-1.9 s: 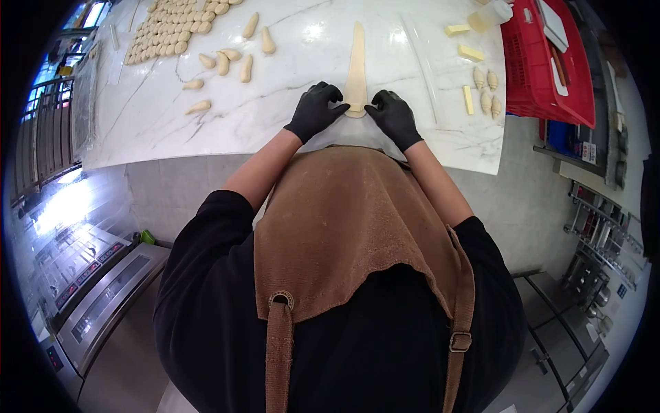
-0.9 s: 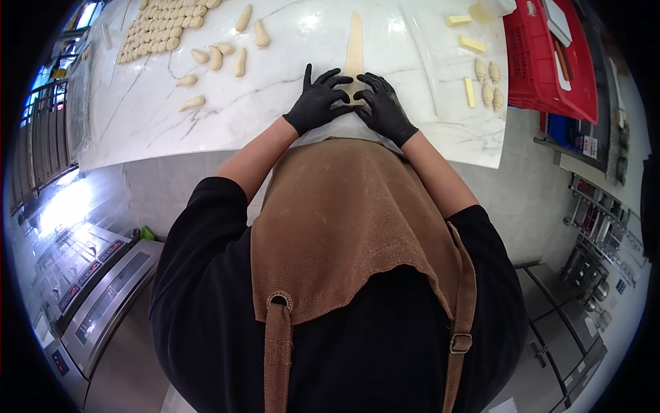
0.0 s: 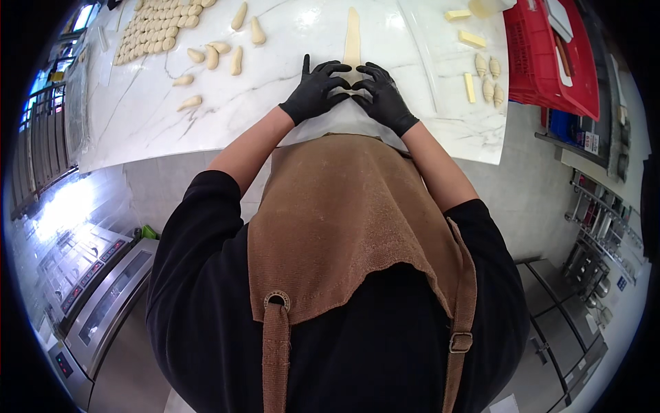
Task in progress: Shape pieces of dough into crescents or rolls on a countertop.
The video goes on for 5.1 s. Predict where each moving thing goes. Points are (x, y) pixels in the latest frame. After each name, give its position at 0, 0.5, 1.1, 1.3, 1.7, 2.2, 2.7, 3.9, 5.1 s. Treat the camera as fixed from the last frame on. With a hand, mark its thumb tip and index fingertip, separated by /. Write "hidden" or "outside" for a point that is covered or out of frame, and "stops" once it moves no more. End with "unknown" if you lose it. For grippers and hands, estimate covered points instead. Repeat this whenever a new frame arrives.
left hand: (346, 94)/(344, 91) (344, 91)/(345, 88) (342, 92)/(345, 86) (341, 89)/(344, 81) (335, 86)/(341, 77) (360, 109)/(349, 75) (363, 114)/(348, 76) (364, 106)/(349, 70) (349, 66)/(345, 64)
right hand: (355, 95)/(356, 91) (355, 93)/(354, 86) (358, 92)/(355, 83) (359, 91)/(355, 81) (363, 89)/(359, 76) (341, 106)/(355, 76) (340, 110)/(354, 77) (340, 107)/(355, 75) (366, 48)/(358, 47)

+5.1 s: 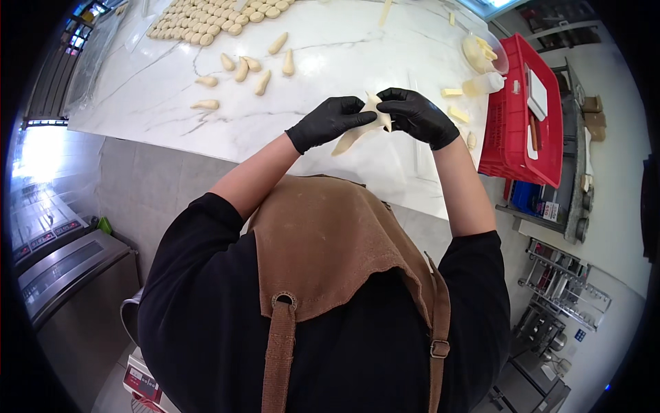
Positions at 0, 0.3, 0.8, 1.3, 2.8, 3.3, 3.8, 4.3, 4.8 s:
pale dough piece: (371, 118) (375, 131) (374, 141) (373, 148) (382, 144) (385, 144) (386, 134) (394, 138) (392, 135)
left hand: (365, 117)/(361, 115) (368, 134)/(358, 136) (365, 142)/(354, 145) (361, 152)/(347, 156) (365, 140)/(360, 142) (362, 134)/(362, 139) (369, 133)/(370, 130) stops
right hand: (384, 107)/(376, 104) (389, 127)/(379, 123) (386, 141)/(372, 134) (385, 149)/(369, 141) (394, 146)/(376, 127) (397, 151)/(379, 127) (396, 139)/(385, 117) (403, 145)/(391, 122) (402, 137)/(391, 119)

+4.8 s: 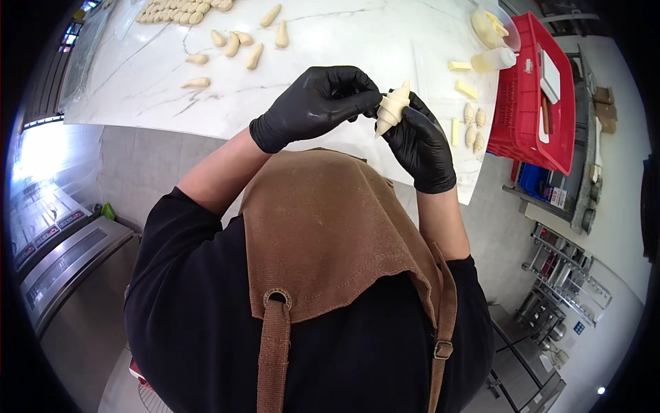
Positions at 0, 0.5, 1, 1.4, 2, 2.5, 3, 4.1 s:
pale dough piece: (392, 107) (398, 112) (396, 110) (384, 107) (367, 113) (357, 108) (452, 102) (457, 102)
pale dough piece: (270, 15) (270, 15) (270, 15) (270, 15) (270, 15) (270, 15) (270, 15) (364, 73)
left hand: (368, 101)/(372, 101) (364, 108)/(367, 110) (370, 111)/(371, 108) (357, 94)/(359, 84) (364, 130)/(364, 99) (358, 128)/(358, 92) (349, 123)/(353, 92) (353, 64)/(359, 65)
right hand: (403, 110)/(391, 90) (407, 114)/(396, 97) (410, 113)/(393, 92) (391, 107)/(376, 96) (384, 112)/(382, 112) (357, 110)/(370, 105) (450, 102)/(458, 103) (374, 102)/(369, 102)

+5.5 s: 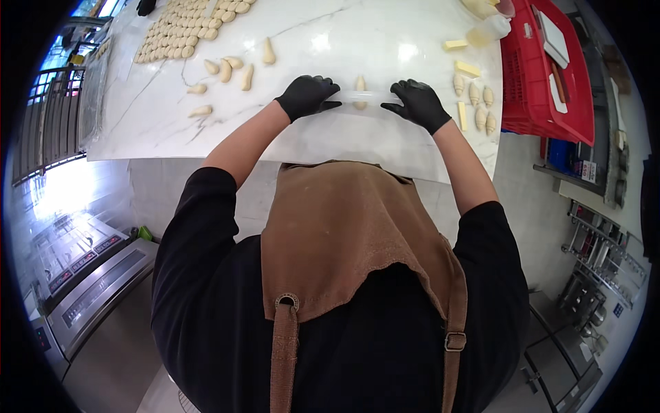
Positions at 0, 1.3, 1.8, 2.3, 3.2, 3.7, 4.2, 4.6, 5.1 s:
clear rolling pin: (361, 97) (355, 103) (359, 105) (365, 101) (363, 129) (351, 122) (354, 123) (365, 119) (369, 110)
left hand: (333, 108)/(339, 81) (334, 117)/(334, 99) (334, 120)/(335, 96) (352, 78)/(354, 67) (337, 119)/(345, 106) (325, 118)/(333, 98) (322, 124)/(332, 108) (366, 85)/(346, 83) (363, 100)/(361, 92)
right hand: (388, 106)/(397, 91) (384, 93)/(374, 77) (390, 96)/(376, 75) (387, 127)/(398, 115) (390, 139)/(393, 116) (376, 140)/(375, 122) (382, 136)/(379, 115) (392, 127)/(392, 113) (332, 130)/(345, 103)

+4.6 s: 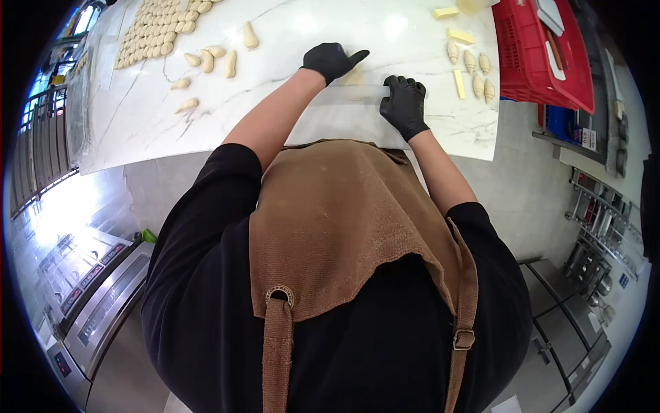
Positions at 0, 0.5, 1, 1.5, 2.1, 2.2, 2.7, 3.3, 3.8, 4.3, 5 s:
pale dough piece: (354, 75) (353, 69) (351, 62) (350, 46) (346, 75) (348, 38) (349, 37) (346, 37) (337, 23) (358, 45) (358, 45)
clear rolling pin: (359, 94) (360, 80) (355, 70) (357, 49) (358, 30) (354, 36) (350, 37) (355, 25) outside (407, 33) (413, 51)
yellow butter stick: (459, 84) (459, 84) (459, 84) (459, 84) (459, 84) (459, 84) (459, 84) (459, 84) (459, 84) (459, 84) (429, 76)
left hand: (358, 59)/(336, 59) (355, 74)/(352, 67) (354, 58)/(357, 54) (358, 42)/(358, 41) (357, 34)/(358, 34) (358, 31)/(359, 33) (360, 28)/(358, 29) (356, 22)/(360, 20) (347, 34)/(344, 13) (374, 35)/(356, 5) (418, 70)/(423, 56)
right hand: (388, 100)/(387, 86) (326, 109)/(337, 80) (324, 92)/(338, 64) (322, 70)/(338, 44) (327, 38)/(338, 24) (322, 57)/(335, 32) (323, 68)/(336, 43) (333, 52)/(345, 33) outside (399, 59)/(412, 58) (429, 81)/(426, 79)

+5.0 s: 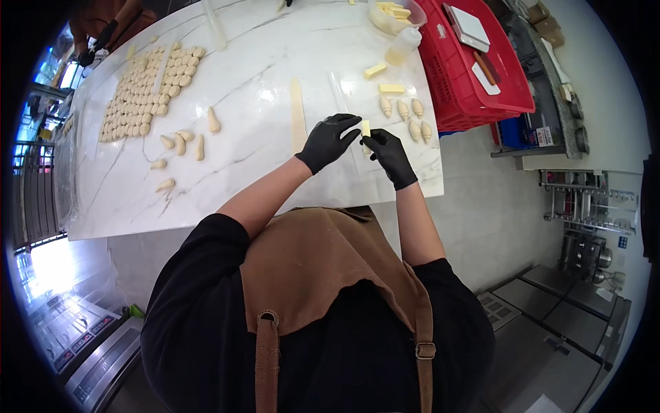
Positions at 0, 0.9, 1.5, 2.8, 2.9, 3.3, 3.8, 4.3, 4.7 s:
pale dough piece: (298, 119) (298, 119) (298, 119) (298, 119) (298, 119) (298, 119) (298, 119) (298, 119) (291, 131)
yellow butter stick: (366, 135) (351, 147) (383, 138) stops
small butter slice: hidden (351, 133) (326, 135) (305, 136) (304, 137) (304, 141) (304, 163) stops
left hand: (354, 132)/(357, 119) (342, 135)/(348, 124) (310, 129)/(318, 127) (298, 149)/(298, 136) (296, 146)/(295, 132) (298, 146)/(302, 140) (297, 163)/(293, 163) (298, 162)/(289, 160) (313, 169)/(301, 129)
right hand: (366, 140)/(365, 138) (351, 149)/(342, 140) (356, 144)/(359, 134) (315, 142)/(311, 137) (316, 143)/(312, 138) (315, 147)/(311, 142) (311, 160)/(313, 164) (314, 160)/(320, 162) (323, 160)/(324, 140)

